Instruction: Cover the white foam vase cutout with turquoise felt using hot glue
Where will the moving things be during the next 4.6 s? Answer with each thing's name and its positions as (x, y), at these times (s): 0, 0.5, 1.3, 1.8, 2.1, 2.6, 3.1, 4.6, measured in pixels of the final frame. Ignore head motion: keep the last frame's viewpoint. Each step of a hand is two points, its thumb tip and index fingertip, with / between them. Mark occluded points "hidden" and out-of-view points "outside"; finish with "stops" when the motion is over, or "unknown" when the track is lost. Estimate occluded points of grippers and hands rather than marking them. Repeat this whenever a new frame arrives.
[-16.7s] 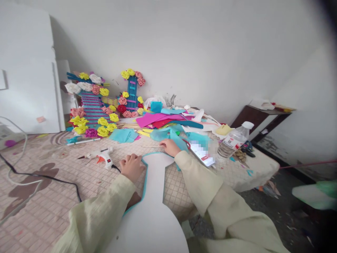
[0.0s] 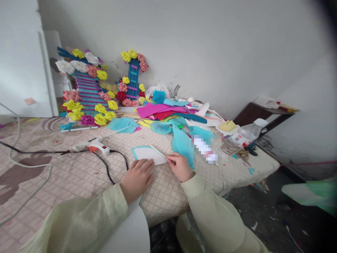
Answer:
thin pale stick: (160, 153) (161, 150) (160, 153) (163, 153) (161, 155) (167, 158) (167, 160) (164, 157)
right hand: (169, 159)/(163, 158) (171, 158)/(166, 155) (172, 160)/(166, 158) (174, 162)/(168, 158) (173, 165)/(167, 161) (178, 170)/(172, 165) (178, 170)/(171, 165) (175, 167)/(169, 163)

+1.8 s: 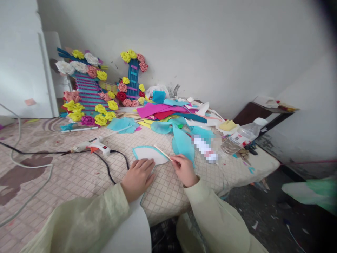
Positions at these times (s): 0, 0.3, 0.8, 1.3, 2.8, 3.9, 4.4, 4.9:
thin pale stick: (163, 153) (162, 155) (167, 158) (167, 160) (164, 157) (161, 158) (159, 161) (163, 154)
right hand: (174, 161)/(169, 158) (174, 164)/(168, 161) (179, 170)/(172, 165) (178, 169)/(171, 165) (176, 166)/(169, 162) (175, 168)/(167, 163) (172, 171)/(164, 167) (175, 163)/(168, 159)

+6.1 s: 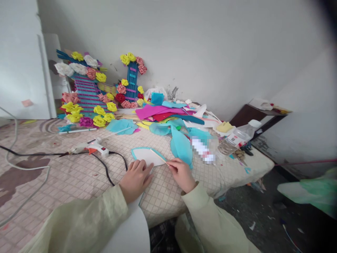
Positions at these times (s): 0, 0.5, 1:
thin pale stick: (160, 156) (160, 155) (157, 141)
right hand: (171, 166)/(165, 164) (172, 163)/(166, 161) (168, 148)/(163, 147)

